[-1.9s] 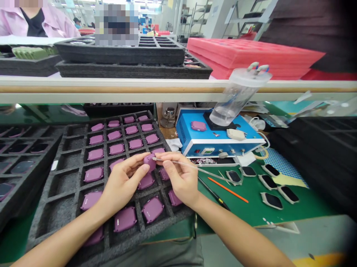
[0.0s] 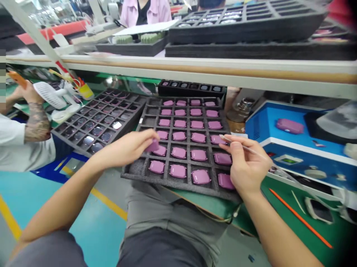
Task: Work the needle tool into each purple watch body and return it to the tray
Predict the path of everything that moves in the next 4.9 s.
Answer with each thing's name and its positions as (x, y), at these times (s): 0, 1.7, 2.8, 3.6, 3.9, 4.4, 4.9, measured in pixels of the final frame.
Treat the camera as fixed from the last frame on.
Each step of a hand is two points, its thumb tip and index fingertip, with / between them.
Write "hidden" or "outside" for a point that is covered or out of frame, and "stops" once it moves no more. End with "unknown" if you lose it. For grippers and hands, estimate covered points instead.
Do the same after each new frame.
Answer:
needle tool with thin tube: (226, 139) (226, 137) (225, 134) (225, 134) (227, 132) stops
purple watch body: (152, 145) (138, 167) stops
purple watch body: hidden (133, 106) (213, 135) stops
left hand: (156, 142)/(163, 144) (137, 103)/(135, 96) (219, 139)/(224, 132) (221, 139)/(223, 131) stops
right hand: (235, 142)/(230, 140) (236, 130)/(233, 132) (233, 137)/(226, 134) (233, 136)/(226, 134) stops

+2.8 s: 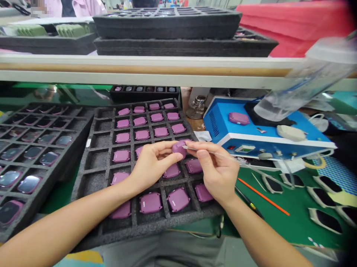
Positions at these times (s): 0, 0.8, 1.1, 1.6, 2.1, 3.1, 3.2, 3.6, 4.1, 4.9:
needle tool with thin tube: (190, 148) (190, 149) (191, 146) (192, 147) (192, 147) (197, 149) (199, 152) (196, 157) (194, 163) (185, 153)
purple watch body: (179, 149) (179, 149) (179, 148) (179, 147) (178, 147) (171, 144) (156, 145) (97, 194) (92, 188) (92, 188)
purple watch body: (49, 158) (49, 158) (49, 158) (49, 158) (49, 158) (49, 158) (49, 158) (49, 158) (59, 161) (174, 155)
left hand: (186, 156)/(188, 145) (188, 157)/(187, 143) (189, 155)/(186, 140) (189, 154)/(185, 141) (189, 155)/(186, 141) (169, 147)/(174, 139) (150, 151)/(156, 140) (80, 195)/(95, 181) (51, 168)/(60, 159) (176, 156)/(182, 147)
right hand: (199, 151)/(192, 148) (199, 150)/(191, 149) (199, 148)/(192, 147) (199, 148)/(191, 147) (198, 148)/(191, 147) (205, 154)/(197, 154) (205, 154)/(198, 153) unknown

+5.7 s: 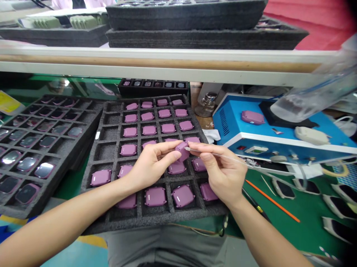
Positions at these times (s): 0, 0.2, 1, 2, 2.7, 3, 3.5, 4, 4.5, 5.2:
needle tool with thin tube: (192, 150) (192, 150) (194, 147) (194, 147) (194, 147) (193, 147) (196, 149) (194, 159) (193, 158) (195, 150)
purple watch body: (182, 151) (182, 151) (181, 148) (181, 148) (181, 148) (180, 148) (175, 145) (109, 158) (106, 151) (106, 151)
purple watch body: (75, 131) (75, 131) (75, 131) (75, 131) (75, 131) (75, 131) (75, 131) (75, 131) (74, 128) (183, 152)
left hand: (186, 154)/(191, 143) (185, 155)/(190, 143) (185, 151)/(182, 140) (187, 152)/(184, 140) (186, 151)/(183, 140) (187, 152)/(184, 140) (171, 143)/(177, 135) (106, 156)/(117, 151) (75, 129)/(83, 127) (184, 158)/(185, 143)
right hand: (201, 154)/(196, 150) (200, 153)/(196, 149) (200, 150)/(194, 147) (199, 151)/(193, 149) (200, 151)/(193, 149) (199, 151)/(192, 148) (209, 154)/(203, 153) (201, 157)/(198, 156) (202, 155)/(199, 153) (203, 154)/(197, 150)

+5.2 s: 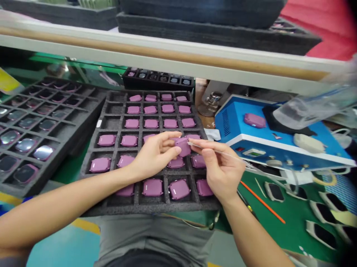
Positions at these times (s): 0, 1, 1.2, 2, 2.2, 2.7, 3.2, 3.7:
left hand: (184, 152)/(186, 138) (185, 150)/(185, 140) (187, 152)/(186, 141) (188, 153)/(185, 141) stops

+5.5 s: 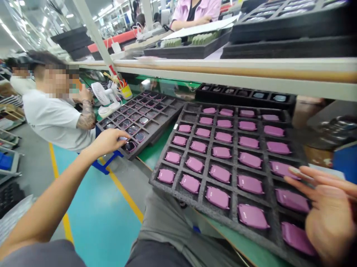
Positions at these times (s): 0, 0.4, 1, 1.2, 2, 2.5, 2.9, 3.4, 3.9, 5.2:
needle tool with thin tube: hidden (299, 179) (319, 165) (313, 164) (311, 164) (312, 164) (313, 162) (321, 162) (321, 162) (317, 165)
purple watch body: (129, 146) (127, 137) (285, 162) (285, 160) (285, 161) (286, 160) (287, 157) (291, 156) (291, 156) (280, 158)
left hand: (131, 139)/(135, 137) (132, 139)/(137, 136) (294, 168)/(286, 157) (299, 169)/(288, 157) (301, 170)/(291, 158) (302, 171)/(294, 158) (302, 169)/(295, 156) (315, 171)/(291, 154) (312, 168)/(296, 153) (289, 164)/(287, 155)

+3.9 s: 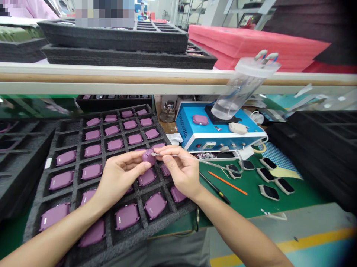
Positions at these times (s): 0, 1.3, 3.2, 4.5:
needle tool with thin tube: (158, 155) (158, 158) (154, 163) (156, 157)
purple watch body: (149, 157) (147, 160) (69, 144) (69, 144)
left hand: (156, 164)/(152, 152) (150, 165)/(151, 155) (149, 165)/(151, 159) (153, 166)/(151, 158)
right hand: (164, 156)/(159, 157) (165, 161)/(160, 162) (166, 169)/(163, 165) (163, 158)/(159, 158)

